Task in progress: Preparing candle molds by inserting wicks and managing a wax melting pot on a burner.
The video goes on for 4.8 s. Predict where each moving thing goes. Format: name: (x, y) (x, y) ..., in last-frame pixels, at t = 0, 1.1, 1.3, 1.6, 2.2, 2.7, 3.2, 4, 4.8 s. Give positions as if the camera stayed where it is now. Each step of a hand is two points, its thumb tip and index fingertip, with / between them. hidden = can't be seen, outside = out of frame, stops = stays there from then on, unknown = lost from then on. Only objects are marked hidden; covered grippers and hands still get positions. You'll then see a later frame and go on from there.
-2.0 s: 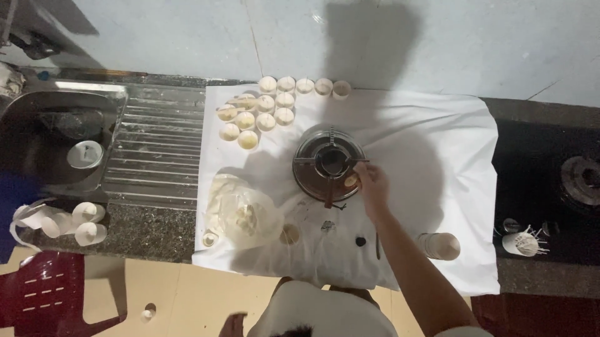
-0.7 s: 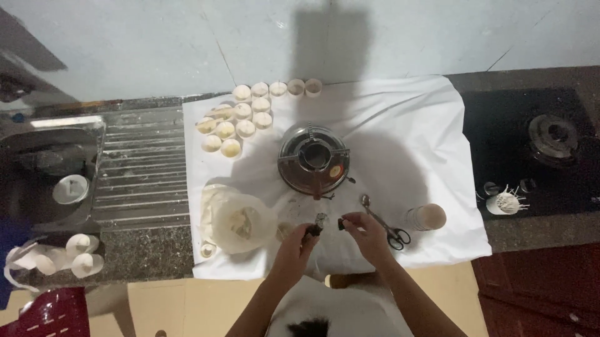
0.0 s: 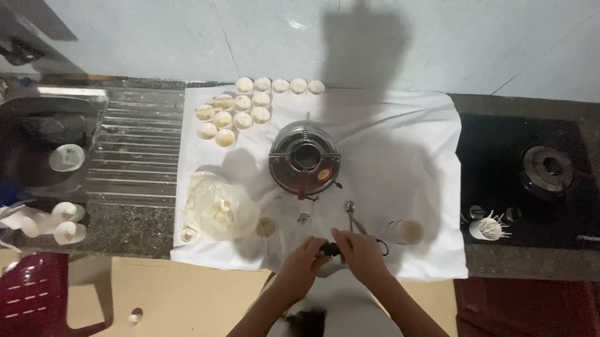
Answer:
small green bottle: (323, 250) (315, 247) (315, 243) (318, 247) (325, 255) (328, 253) (328, 236) (337, 221) (337, 221)
black bottle cap: (334, 249) (323, 246) (324, 241) (325, 246) (333, 254) (335, 255) (331, 227) (338, 215) (338, 215)
white paper cup: (410, 232) (410, 232) (410, 232) (410, 232) (410, 232) (410, 232) (410, 232) (411, 229) (400, 213)
left hand: (327, 257)/(328, 248) (320, 251)/(321, 249) (318, 247)/(321, 243) (323, 251)/(323, 255) (332, 258)/(331, 257) (331, 257)/(327, 263) (328, 244)/(320, 230) (295, 262)/(302, 261) (282, 266)/(291, 269)
right hand: (333, 235)/(343, 254) (324, 235)/(336, 254) (323, 242)/(330, 267) (328, 247)/(327, 249) (338, 250)/(341, 256) (333, 241)/(344, 268) (330, 231)/(331, 242) (380, 230)/(390, 225) (391, 226)/(395, 230)

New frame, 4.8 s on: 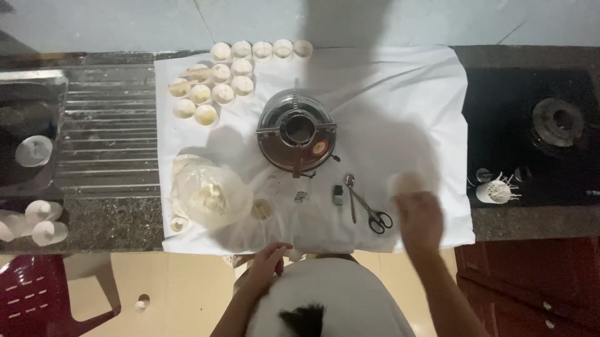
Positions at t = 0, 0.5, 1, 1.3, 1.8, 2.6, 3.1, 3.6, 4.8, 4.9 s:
white paper cup: (407, 185) (311, 210) (308, 211) (308, 211) (308, 211) (308, 211) (308, 211) (308, 211) hidden hidden
candle wick with metal tab: hidden hidden hidden hidden hidden (342, 222) (339, 221) (346, 231) (345, 206) (350, 194)
white sticker backing strip: (178, 224) (178, 224) (178, 224) (178, 224) (178, 224) (178, 224) (178, 224) (174, 220) (318, 212) (322, 208)
left hand: (282, 249)/(292, 252) (264, 227)/(261, 228) (258, 223)/(261, 228) (268, 238)/(269, 243) (290, 244)/(285, 258) (318, 237)/(319, 228) (294, 236)/(293, 238) (182, 220)/(170, 229) (307, 219)/(320, 211) (316, 228)/(318, 199)
right hand: (396, 199)/(400, 203) (316, 224)/(320, 225) (315, 233)/(321, 222) (298, 231)/(293, 222) (298, 232)/(293, 224) (329, 226)/(325, 241) (326, 226)/(328, 241) (335, 240)/(334, 245) (323, 214)/(319, 222) (331, 201)/(330, 210)

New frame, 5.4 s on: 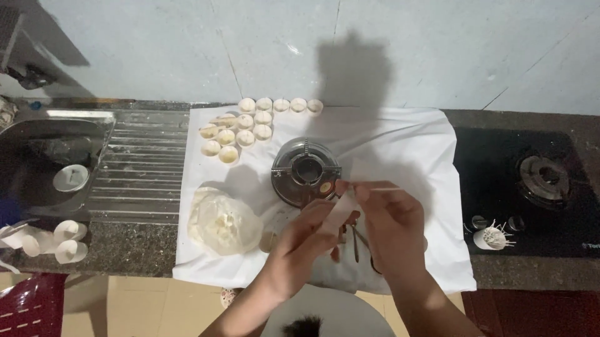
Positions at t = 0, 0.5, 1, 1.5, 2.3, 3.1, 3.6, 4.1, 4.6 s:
candle wick with metal tab: (379, 189) (381, 220) (385, 262) (401, 264) (382, 259) (381, 269) (328, 232) (331, 241) hidden
white sticker backing strip: (344, 206) (325, 195) (292, 203) (307, 209) (283, 232) (287, 218) (299, 202) (299, 205) (307, 246)
left hand: (335, 235)/(356, 226) (319, 228)/(328, 252) (335, 247)/(352, 228) (333, 249)/(347, 217) (330, 251)/(341, 241) (331, 258)/(338, 249) (314, 247)/(320, 242) (321, 254)/(323, 255) (319, 276)/(313, 290)
right hand: (361, 190)/(358, 201) (375, 235)/(382, 240) (350, 226)/(356, 224) (370, 224)/(361, 234) (361, 215)/(346, 228) (358, 231)/(345, 238) (386, 246)/(361, 236) (330, 248)/(336, 238) (323, 272)/(322, 268)

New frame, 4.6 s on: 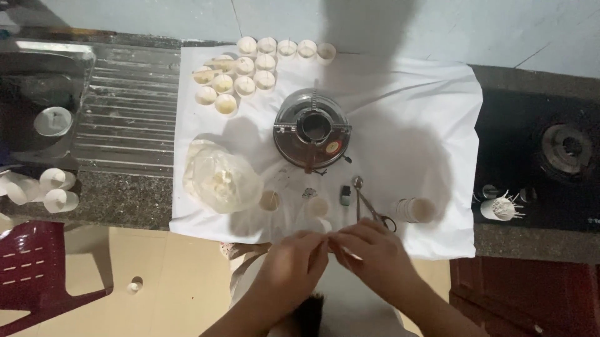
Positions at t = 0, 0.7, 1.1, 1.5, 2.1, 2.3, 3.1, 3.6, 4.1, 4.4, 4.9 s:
candle wick with metal tab: hidden hidden hidden hidden hidden (360, 197) (364, 209) (368, 206) (357, 211) (346, 218) (354, 224)
white sticker backing strip: (324, 226) (321, 251) (319, 251) (321, 257) (321, 235) (310, 233) (187, 225) (198, 206) (193, 207) (203, 213) (203, 213)
left hand: (327, 246)/(319, 260) (316, 254)/(320, 267) (318, 256)/(317, 275) (316, 264)/(306, 277) (309, 248)/(291, 264) (296, 245)/(292, 265) (208, 221)/(201, 226) (204, 203)/(191, 209) (207, 211)/(183, 206) (325, 220)/(328, 207) (335, 229)/(339, 221)
right hand: (331, 241)/(330, 239) (328, 260)/(328, 260) (328, 264)/(322, 255) (329, 264)/(323, 264) (339, 228)/(337, 226) (351, 221)/(350, 216) (351, 212)/(350, 206) (354, 212)/(351, 207) (346, 215)/(347, 209) (338, 226)/(338, 219) (344, 236)/(345, 228)

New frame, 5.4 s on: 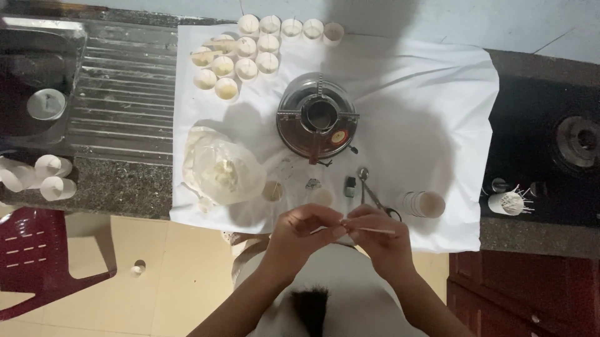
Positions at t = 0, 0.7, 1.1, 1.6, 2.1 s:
white paper cup: (321, 198) (321, 198) (321, 198) (329, 198) (389, 211)
candle wick with metal tab: (373, 230) (371, 223) (381, 211) (387, 224) (401, 219)
left hand: (342, 230)/(337, 225) (350, 239)/(353, 222) (305, 225)/(297, 201) (334, 212)/(324, 187) (380, 230)/(378, 184)
right hand: (349, 231)/(344, 225) (352, 230)/(346, 234) (369, 214)/(366, 219) (373, 226)/(368, 229) (388, 207)/(395, 204)

